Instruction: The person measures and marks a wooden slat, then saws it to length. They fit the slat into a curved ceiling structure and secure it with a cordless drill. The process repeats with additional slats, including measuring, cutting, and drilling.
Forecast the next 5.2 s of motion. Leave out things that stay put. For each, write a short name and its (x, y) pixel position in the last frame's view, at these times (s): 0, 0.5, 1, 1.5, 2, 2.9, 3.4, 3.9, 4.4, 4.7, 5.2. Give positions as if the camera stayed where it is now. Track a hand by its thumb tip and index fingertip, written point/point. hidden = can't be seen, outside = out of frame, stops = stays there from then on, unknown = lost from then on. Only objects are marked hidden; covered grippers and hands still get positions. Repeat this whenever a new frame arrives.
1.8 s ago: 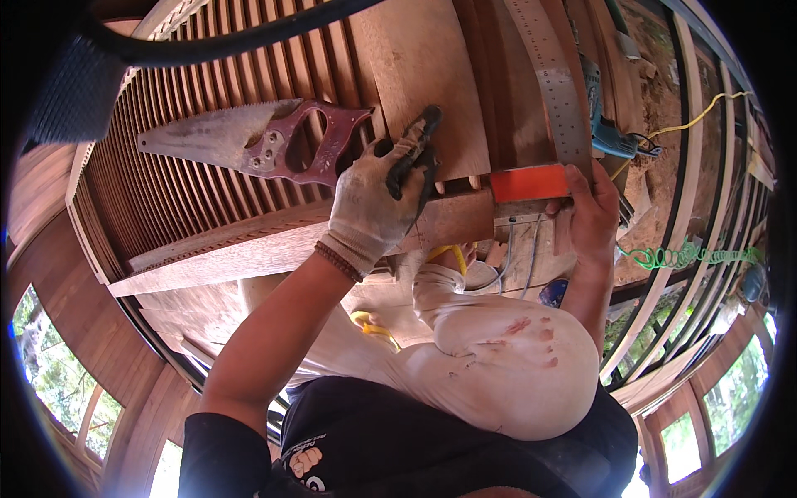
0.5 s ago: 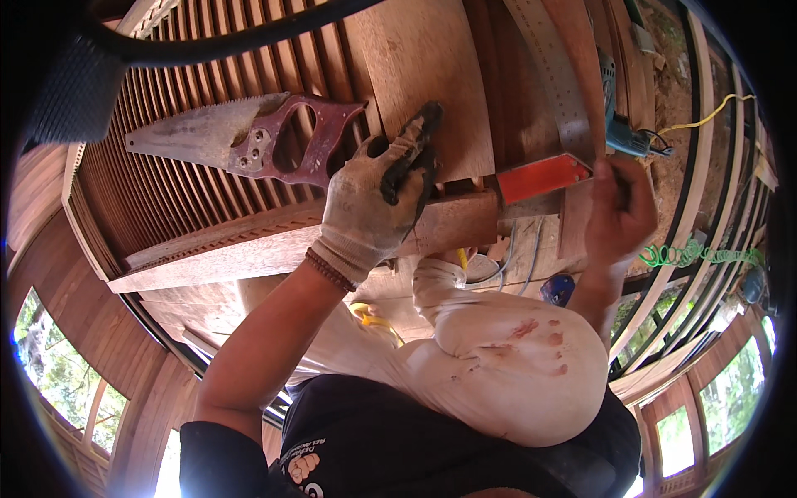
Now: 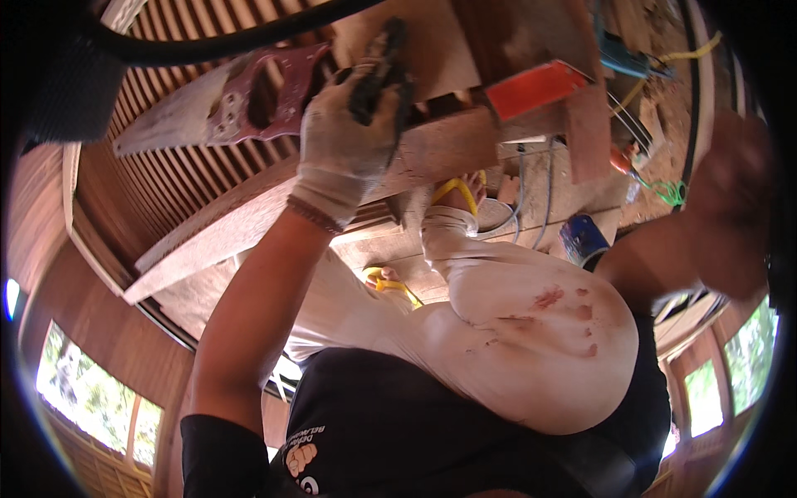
dark pencil: hidden (525, 203) (532, 174) (545, 111) (494, 100) (482, 101) (446, 114) (434, 117) (449, 110) (516, 49) (515, 38)
left hand: (383, 91)/(378, 69) (362, 67)/(367, 53) (395, 77)/(393, 60) (395, 103)/(393, 67) (403, 106)/(398, 54) (403, 106)/(399, 53) (389, 106)/(394, 65) (386, 103)/(392, 48) (384, 104)/(389, 55) (377, 102)/(382, 53) (383, 94)/(346, 41)
right hand: (748, 172)/(728, 136) (509, 201)/(511, 193) (444, 152)/(440, 131) (555, 132)/(546, 112) (491, 102)/(492, 93) (486, 103)/(489, 93) (462, 119)/(462, 105) (446, 118)/(442, 106) (475, 102)/(473, 86) (533, 64)/(536, 51) (525, 56)/(533, 44)

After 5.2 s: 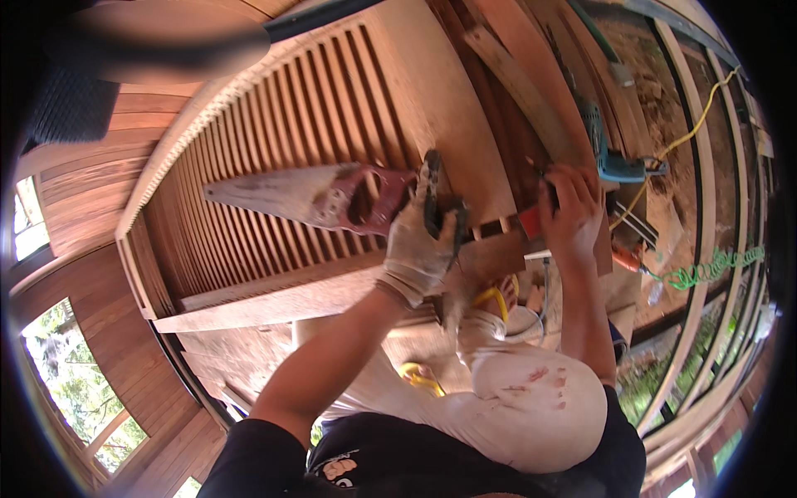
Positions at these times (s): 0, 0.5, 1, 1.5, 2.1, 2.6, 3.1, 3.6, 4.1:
wide wooden board with dowels: (446, 112) (446, 112) (417, 105) (529, 115) (545, 85) stops
wooden louver frame with slotted rails: (280, 281) (280, 281) (280, 281) (280, 281) (300, 263) (350, 262) (337, 281) (267, 284) (268, 289)
left hand: (448, 213)/(426, 169) (438, 230)/(420, 181) (435, 251)/(429, 223) (443, 249)/(436, 223) (253, 86)/(228, 51) (256, 90)/(238, 59) (228, 79)/(219, 47) (160, 81)/(145, 40) (181, 83)/(169, 50)
right hand: (546, 185)/(551, 175) (494, 205)/(512, 177) (480, 183)/(498, 148) (587, 217)/(589, 180) (520, 254)/(530, 202) (482, 281)/(465, 240) (485, 286)/(466, 243) (476, 266)/(468, 228) (492, 285)/(485, 251)

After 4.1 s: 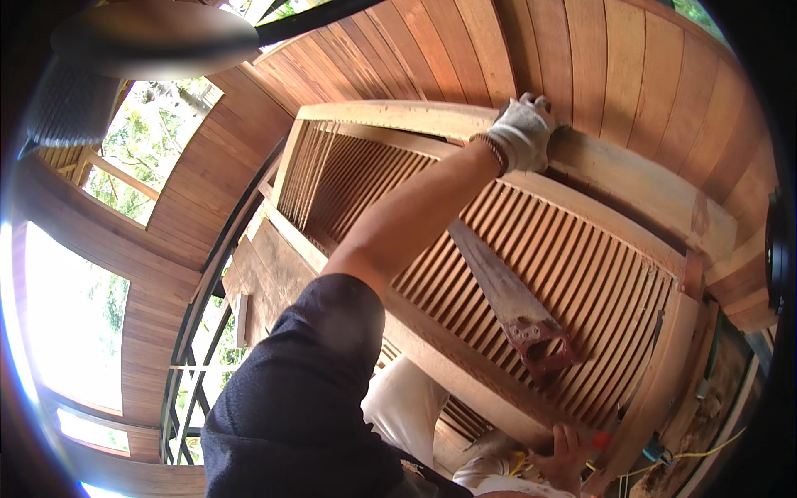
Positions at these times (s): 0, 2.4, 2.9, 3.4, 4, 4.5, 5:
wooden louver frame with slotted rails: (405, 309) (511, 233) (535, 246) (532, 252) (521, 270) (516, 249) (514, 237)
left hand: (540, 153)/(550, 118) (596, 26)/outside unknown
right hand: (534, 450)/(558, 428) (635, 323)/(651, 292) (656, 345)/(673, 324) (651, 328)/(665, 303) unknown

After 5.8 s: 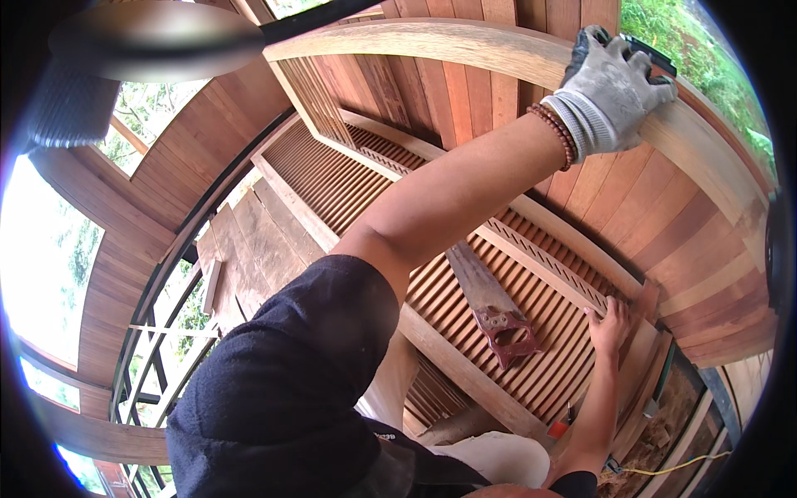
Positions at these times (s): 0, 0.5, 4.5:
wooden louver frame with slotted rails: (486, 227) (498, 184) (509, 174)
left hand: (640, 122)/(666, 86) (648, 74)/(671, 45) (592, 62)/(610, 12)
right hand: (590, 310)/(608, 300) (607, 283)/(625, 270) (530, 483)/(546, 481)

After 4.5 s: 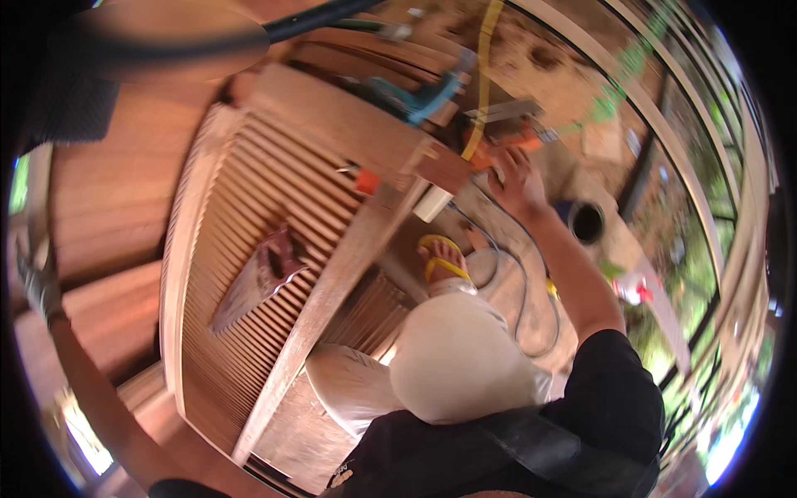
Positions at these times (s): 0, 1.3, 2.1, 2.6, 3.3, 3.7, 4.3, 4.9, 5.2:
wooden louver frame with slotted rails: (178, 243) (194, 229) stops
teal electric drill: (411, 100) (483, 209) outside (266, 22) stops
right hand: (495, 179)/(490, 158) (484, 444)/(422, 232) (188, 7)/(186, 1) (169, 39)/(162, 35) stops

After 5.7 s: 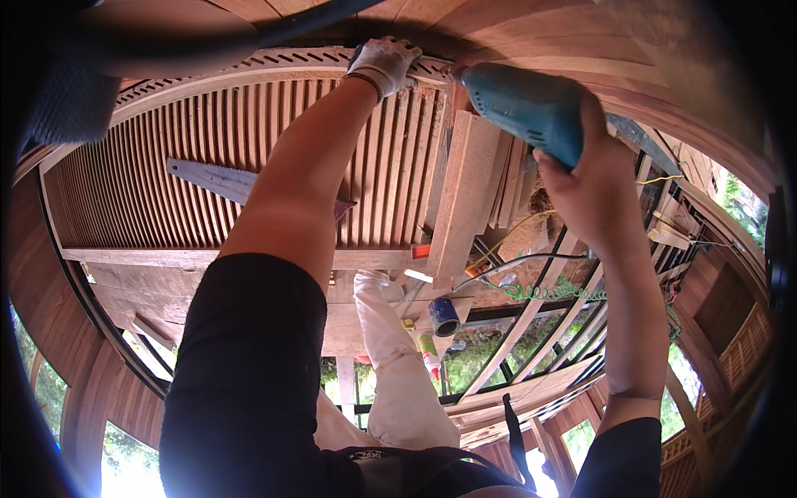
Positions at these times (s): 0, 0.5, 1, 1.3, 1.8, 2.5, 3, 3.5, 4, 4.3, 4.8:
teal electric drill: (529, 110) (527, 144) (492, 155) (469, 154) (536, 103) (543, 80) (530, 65) (531, 83) (530, 80) (528, 72) (527, 81)
right hand: (550, 153)/(563, 89) (544, 202)/(564, 126) (512, 218)/(525, 149) (500, 217)/(498, 149) (554, 145)/(571, 84) (571, 108)/(580, 52) (560, 99)/(567, 42) (557, 119)/(574, 67) (551, 110)/(564, 63) (558, 113)/(565, 69) (543, 116)/(560, 75)

